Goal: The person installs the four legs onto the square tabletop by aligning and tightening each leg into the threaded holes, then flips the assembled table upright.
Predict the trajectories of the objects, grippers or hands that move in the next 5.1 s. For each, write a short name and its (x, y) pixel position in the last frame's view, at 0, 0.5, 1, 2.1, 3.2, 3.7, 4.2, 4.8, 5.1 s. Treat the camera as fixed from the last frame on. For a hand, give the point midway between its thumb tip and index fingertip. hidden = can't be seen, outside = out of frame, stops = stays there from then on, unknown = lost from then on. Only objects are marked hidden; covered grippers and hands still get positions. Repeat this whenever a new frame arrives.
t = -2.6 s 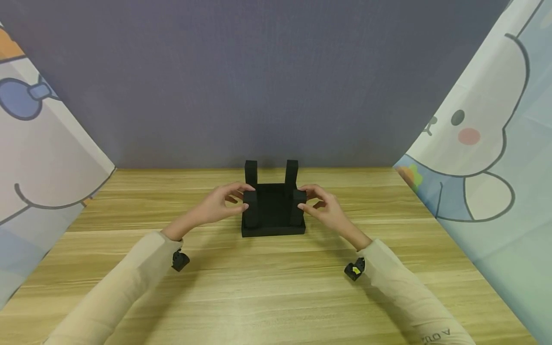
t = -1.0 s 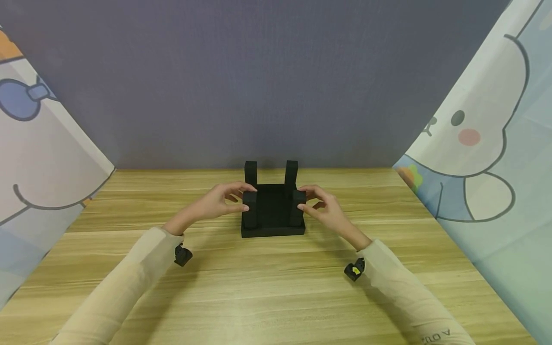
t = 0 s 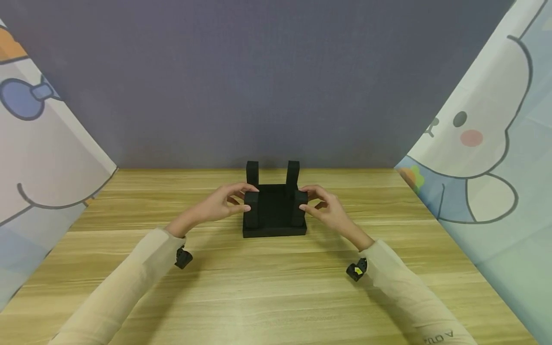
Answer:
black table leg: (252, 209) (252, 209) (251, 209) (251, 207) (251, 190) (251, 185) (251, 179) (252, 175) (252, 172)
left hand: (251, 201) (249, 201) (245, 206) (244, 205) (241, 182) (242, 181) (243, 178) (244, 174) (244, 173)
right hand: (301, 200) (301, 201) (303, 207) (303, 206) (305, 186) (305, 181) (304, 174) (304, 171) (305, 177)

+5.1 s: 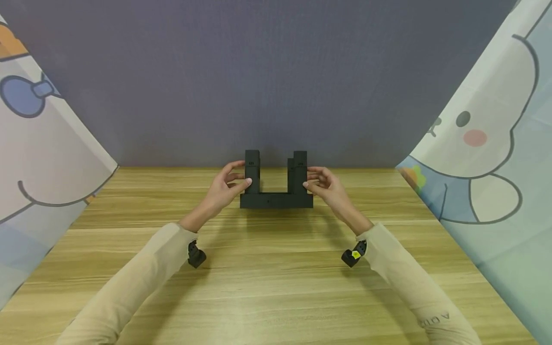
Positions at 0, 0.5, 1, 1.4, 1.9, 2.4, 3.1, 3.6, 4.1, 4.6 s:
black square table: (277, 197) (276, 195) (276, 193) (277, 191) (277, 189) (275, 186) (275, 185) (275, 186) (276, 192) (277, 197)
black table leg: (253, 172) (253, 169) (252, 166) (253, 163) (253, 161) (251, 158) (252, 157) (252, 156) (253, 161) (252, 162)
left hand: (245, 172) (245, 168) (244, 167) (243, 175) stops

